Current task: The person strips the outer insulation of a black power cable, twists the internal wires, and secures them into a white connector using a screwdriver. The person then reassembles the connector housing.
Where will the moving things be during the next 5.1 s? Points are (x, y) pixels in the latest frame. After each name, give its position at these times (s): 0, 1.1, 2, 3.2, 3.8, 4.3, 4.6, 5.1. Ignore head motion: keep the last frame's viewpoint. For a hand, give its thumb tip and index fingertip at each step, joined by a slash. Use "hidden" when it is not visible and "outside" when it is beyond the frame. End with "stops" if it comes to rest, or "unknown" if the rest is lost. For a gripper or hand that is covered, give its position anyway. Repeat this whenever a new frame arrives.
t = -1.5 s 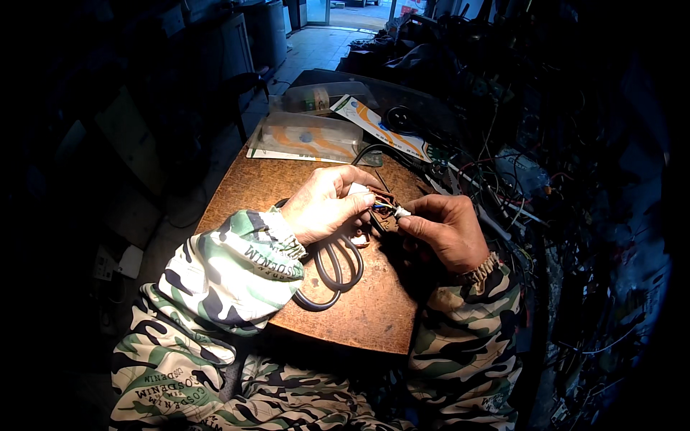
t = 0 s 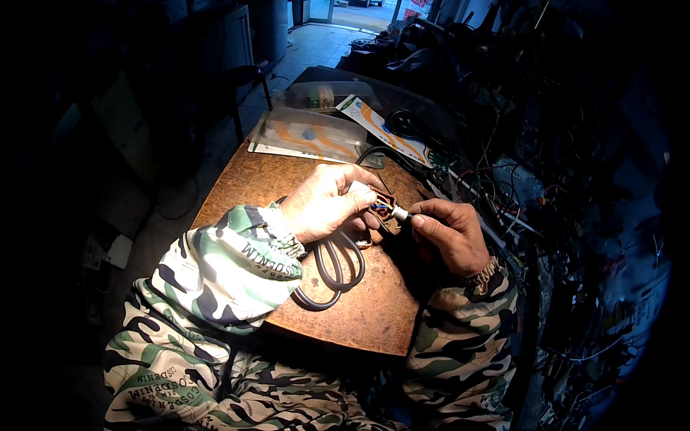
right hand: (416, 218)/(407, 216) (411, 214)/(406, 217) (410, 213)/(403, 216) (403, 219)/(404, 201) (389, 223)/(391, 202) (398, 218)/(398, 207) (398, 220)/(398, 208) (393, 218)/(392, 208)

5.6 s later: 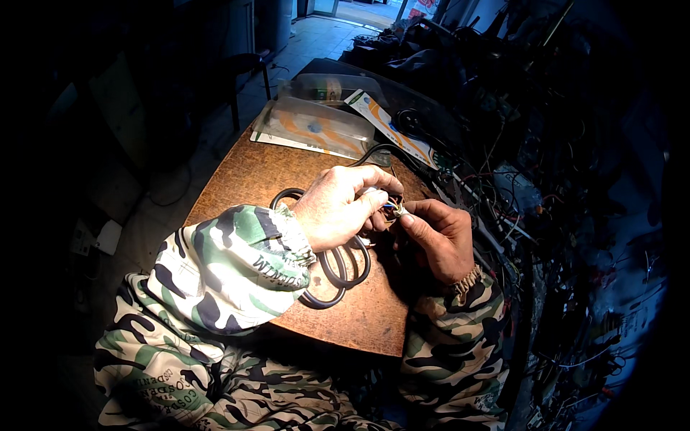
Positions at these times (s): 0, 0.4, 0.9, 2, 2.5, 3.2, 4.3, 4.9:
right hand: (405, 217)/(398, 215) (407, 217)/(399, 221) (407, 213)/(397, 223) (412, 222)/(410, 220) (407, 221)/(407, 219) (407, 222)/(405, 222) (411, 218)/(407, 215) (412, 212)/(410, 201)

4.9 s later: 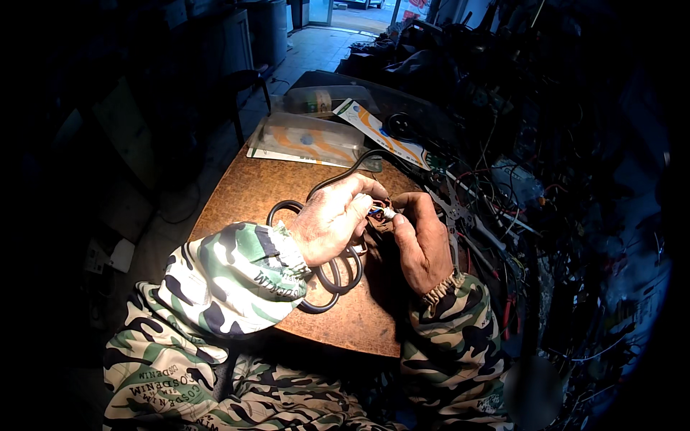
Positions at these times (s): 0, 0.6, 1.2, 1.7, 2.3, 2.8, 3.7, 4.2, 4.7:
brown connector housing with white insert: (374, 206) (370, 205) (367, 204) (367, 205) (371, 209) (377, 211) (364, 207) (364, 206) (340, 180)
left hand: (370, 200)/(380, 196) (367, 208)/(378, 196) (370, 212)/(376, 199) (368, 219)/(377, 203) (373, 219)/(381, 199) (378, 223)/(383, 204) (374, 216)/(376, 200) (374, 216)/(375, 201) (348, 189)/(353, 177)
right hand: (401, 215)/(400, 204) (393, 212)/(396, 205) (389, 217)/(391, 204) (387, 220)/(389, 203) (389, 215)/(393, 200) (389, 217)/(395, 201) (384, 222)/(390, 209) (388, 222)/(388, 217) (413, 207)/(414, 201)

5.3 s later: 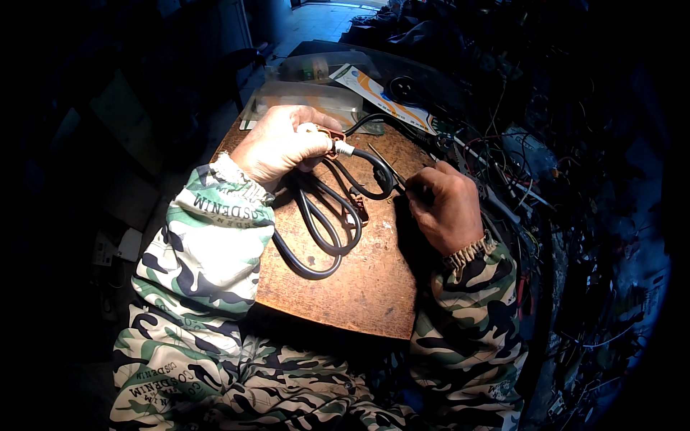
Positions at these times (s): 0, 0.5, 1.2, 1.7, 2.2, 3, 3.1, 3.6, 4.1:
brown connector housing with white insert: (325, 138) (319, 129) (325, 130) (328, 129) (335, 136) (345, 149) (336, 142) (312, 110) (307, 107)
left hand: (332, 142)/(337, 132) (326, 132)/(331, 120) (337, 135)/(342, 124) (338, 135)/(342, 125) (349, 144)/(353, 132) (355, 159)/(361, 145) (350, 153)/(355, 140) (320, 109)/(323, 99) (317, 107)/(322, 96)
right hand: (417, 195)/(415, 189) (407, 196)/(406, 188) (405, 203)/(405, 195) (369, 226)/(371, 201) (376, 233)/(372, 213) (417, 176)/(416, 171) (419, 185)/(420, 179) (409, 200)/(406, 191) (388, 194)/(388, 187)

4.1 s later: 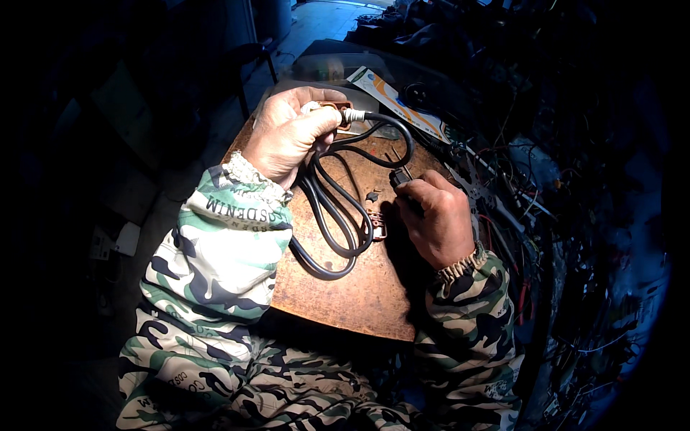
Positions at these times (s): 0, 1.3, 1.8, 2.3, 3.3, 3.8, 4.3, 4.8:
brown connector housing with white insert: (329, 112) (350, 148) (363, 162) (363, 162) (362, 164) (361, 165) stops
left hand: (340, 112)/(344, 101) (363, 159)/(370, 142) (371, 173)/(378, 159) (372, 177)/(378, 162) (375, 179)/(381, 165) (374, 182)/(375, 165) stops
right hand: (404, 202)/(404, 195) (372, 155)/(373, 146) (400, 174)/(395, 165) (384, 176)/(381, 171) (382, 173)/(379, 170) (383, 176)/(381, 171) (381, 176)/(384, 171) (378, 189)/(385, 184)

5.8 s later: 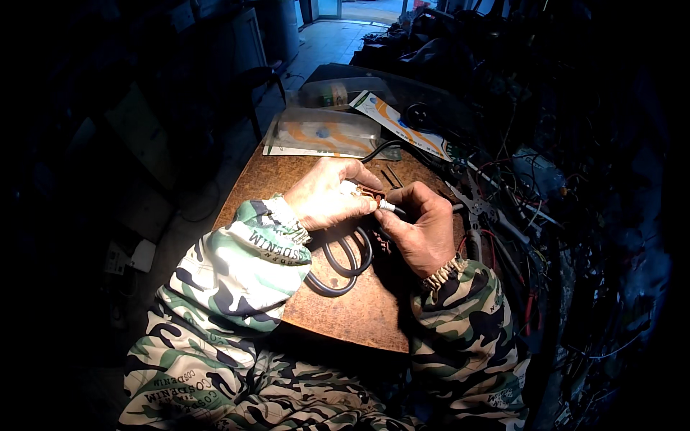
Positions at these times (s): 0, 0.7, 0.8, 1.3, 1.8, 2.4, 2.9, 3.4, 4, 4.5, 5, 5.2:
brown connector housing with white insert: (363, 193) (358, 187) (356, 182) (347, 185) (358, 190) (367, 193) (366, 197) (368, 198) (364, 192) (363, 189) (363, 186) (356, 185)
left hand: (377, 207)/(375, 187) (368, 198)/(367, 182) (364, 193)/(366, 180) (361, 202)/(365, 184) (369, 206)/(376, 187) (380, 212)/(384, 189) (376, 217)/(381, 192) (378, 220)/(384, 197) (378, 211)/(382, 190) (375, 207)/(379, 188) (375, 204)/(381, 183) (372, 202)/(377, 183)
right hand: (380, 211)/(388, 206) (421, 189)/(420, 184) (428, 196)/(428, 189) (386, 217)/(382, 208) (395, 198)/(399, 192) (392, 188)/(384, 189) (394, 191)/(386, 194) (395, 193)/(386, 196) (397, 191)/(385, 195) (396, 192)/(390, 186) (455, 181)/(454, 180) (436, 229)/(446, 213)

